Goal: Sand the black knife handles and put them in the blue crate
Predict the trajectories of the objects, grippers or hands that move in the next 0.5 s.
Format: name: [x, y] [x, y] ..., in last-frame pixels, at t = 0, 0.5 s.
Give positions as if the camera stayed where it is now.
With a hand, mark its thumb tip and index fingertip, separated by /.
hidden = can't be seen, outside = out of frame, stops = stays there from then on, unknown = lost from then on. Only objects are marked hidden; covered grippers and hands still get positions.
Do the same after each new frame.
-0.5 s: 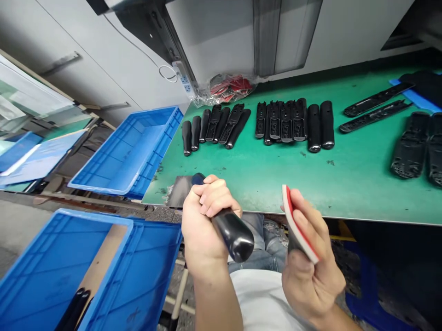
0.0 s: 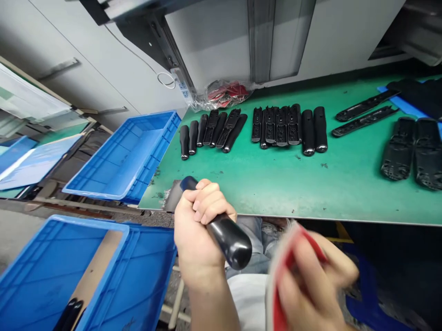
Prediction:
red and grey sanding pad: [287, 276] [258, 221]
black knife handle: [215, 223] [187, 238]
left hand: [199, 191]/[190, 196] [181, 190]/[167, 202]
right hand: [256, 245]/[253, 235] [257, 237]/[245, 221]

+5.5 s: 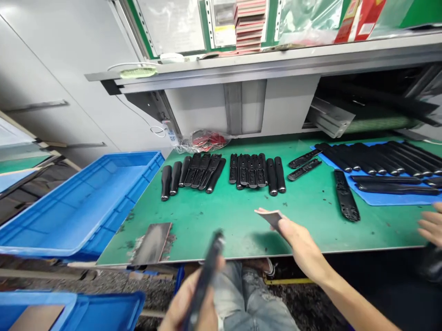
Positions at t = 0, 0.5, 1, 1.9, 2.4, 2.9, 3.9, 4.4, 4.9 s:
red and grey sanding pad: [271, 219] [284, 242] [280, 249] [272, 266] hidden hidden [271, 269] [258, 291] [246, 313]
black knife handle: [204, 283] [227, 277] [223, 288] [220, 241] [214, 244] [211, 245] [208, 260] [220, 259] [217, 242]
left hand: [207, 270]/[214, 250] [230, 244]/[217, 230] [232, 269]/[235, 252] [212, 222]/[200, 231] [207, 227]/[196, 238] [211, 230]/[197, 241] [203, 215]/[205, 221] [215, 216]/[217, 226] [212, 217]/[214, 221]
right hand: [281, 217]/[263, 211] [290, 243]/[270, 228] unknown

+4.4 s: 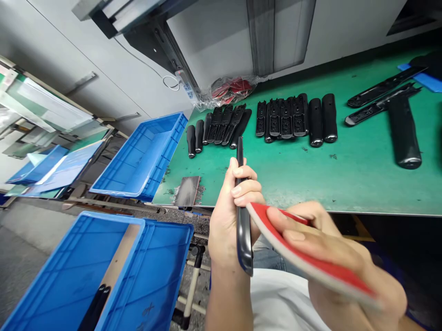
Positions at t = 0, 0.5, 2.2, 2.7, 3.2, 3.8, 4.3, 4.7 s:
red and grey sanding pad: [291, 244] [273, 261] hidden hidden hidden [335, 204] [252, 264] [358, 188]
black knife handle: [242, 208] [239, 192] hidden hidden hidden hidden hidden hidden
black knife handle: [381, 105] [381, 105] [334, 144] [275, 201] [255, 209] [234, 217] [257, 220] [243, 217]
left hand: [235, 165]/[236, 173] [233, 168]/[235, 170] [353, 141]/[357, 128] [275, 173]/[281, 167] unknown

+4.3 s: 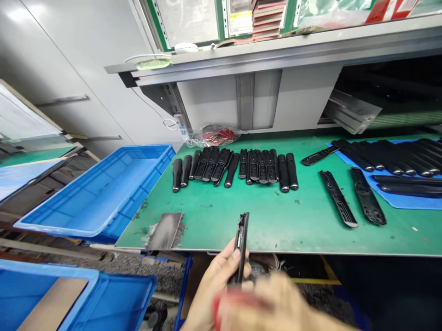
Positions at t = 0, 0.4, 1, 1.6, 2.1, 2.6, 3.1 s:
red and grey sanding pad: [238, 308] [309, 231] [290, 248] [295, 238] [280, 233] [286, 255] [299, 267]
black knife handle: [240, 262] [234, 256] [233, 230] [233, 236] [224, 247] [233, 250] [216, 247]
left hand: [243, 254]/[247, 240] [214, 232]/[237, 226] [218, 205]/[216, 215] [217, 209]/[213, 221] [207, 215]/[201, 230] [214, 216]/[209, 230] [197, 227]/[198, 240]
right hand: [258, 270]/[234, 251] [311, 228]/[289, 211] [293, 240]/[286, 237] [292, 283]/[271, 251] [283, 243]/[274, 224] [292, 251]/[289, 241] [272, 273]/[278, 263]

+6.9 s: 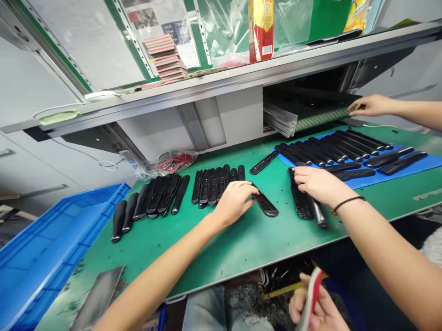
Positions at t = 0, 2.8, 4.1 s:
red and grey sanding pad: [310, 300] [210, 225] [199, 275]
black knife handle: [263, 200] outside outside
left hand: [255, 200]/[262, 195] [157, 299]/[184, 277] [123, 287]/[141, 263]
right hand: [302, 166]/[293, 178] [203, 250]/[198, 238] [199, 279]/[191, 266]

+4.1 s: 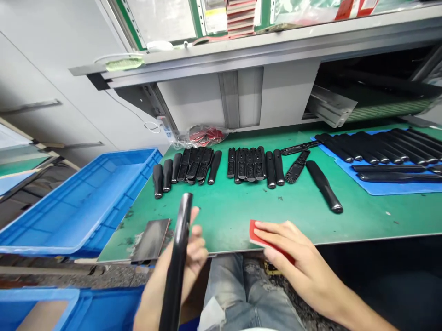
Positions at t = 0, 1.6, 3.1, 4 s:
red and grey sanding pad: [266, 239] [231, 312] [269, 262] [256, 251]
black knife handle: [177, 262] [195, 256] [211, 256] [215, 256]
left hand: [192, 234]/[201, 219] [182, 240]/[177, 248] [198, 221]/[196, 221] [200, 224]/[192, 236]
right hand: [267, 243]/[254, 231] [235, 271]/[236, 253] [272, 278]/[279, 222] [254, 261]/[267, 218]

